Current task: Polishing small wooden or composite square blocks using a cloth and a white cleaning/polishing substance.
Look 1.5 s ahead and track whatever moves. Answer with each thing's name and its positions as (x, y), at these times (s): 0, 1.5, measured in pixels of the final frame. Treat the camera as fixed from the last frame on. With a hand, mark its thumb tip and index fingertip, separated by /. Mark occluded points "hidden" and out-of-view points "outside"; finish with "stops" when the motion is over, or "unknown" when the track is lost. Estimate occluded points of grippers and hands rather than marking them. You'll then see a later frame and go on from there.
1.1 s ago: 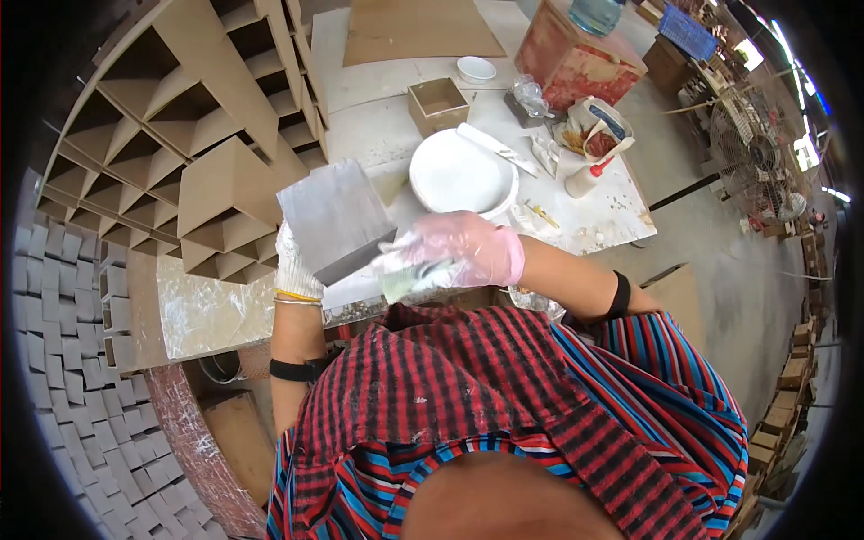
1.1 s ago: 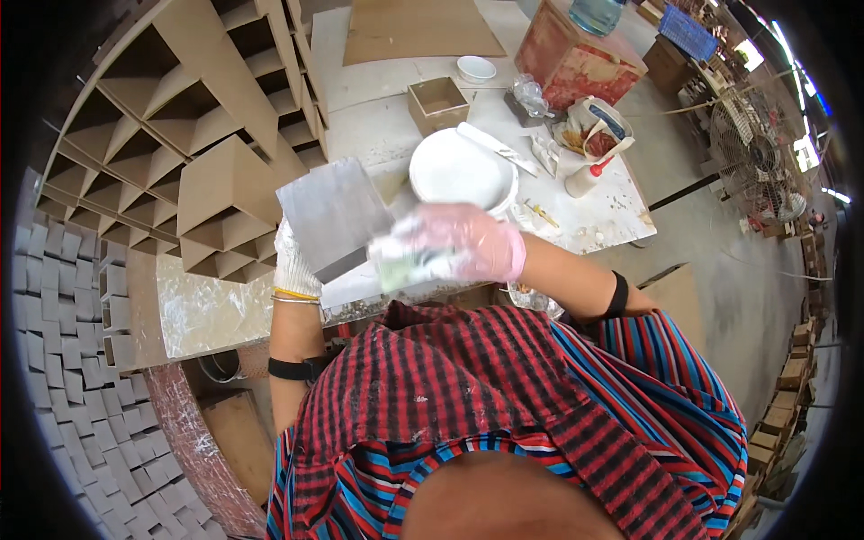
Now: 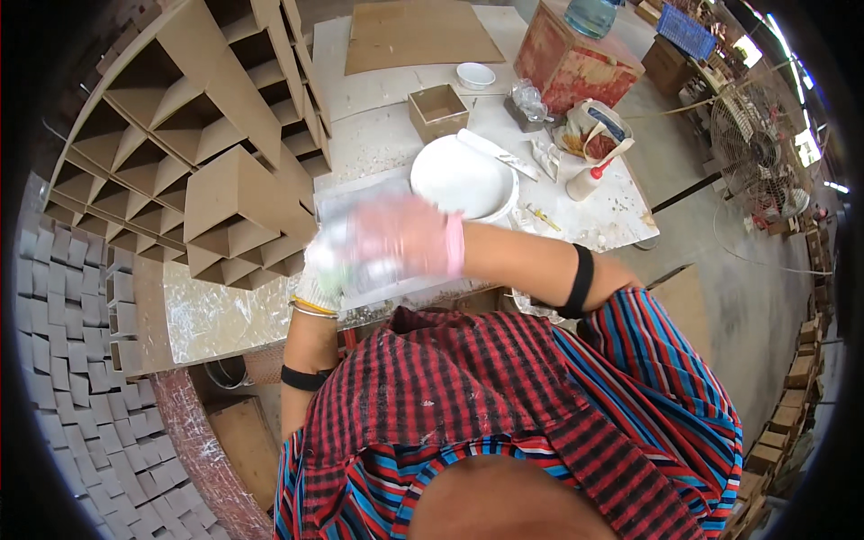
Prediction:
left hand: (345, 226)/(360, 216) (364, 226)/(369, 200)

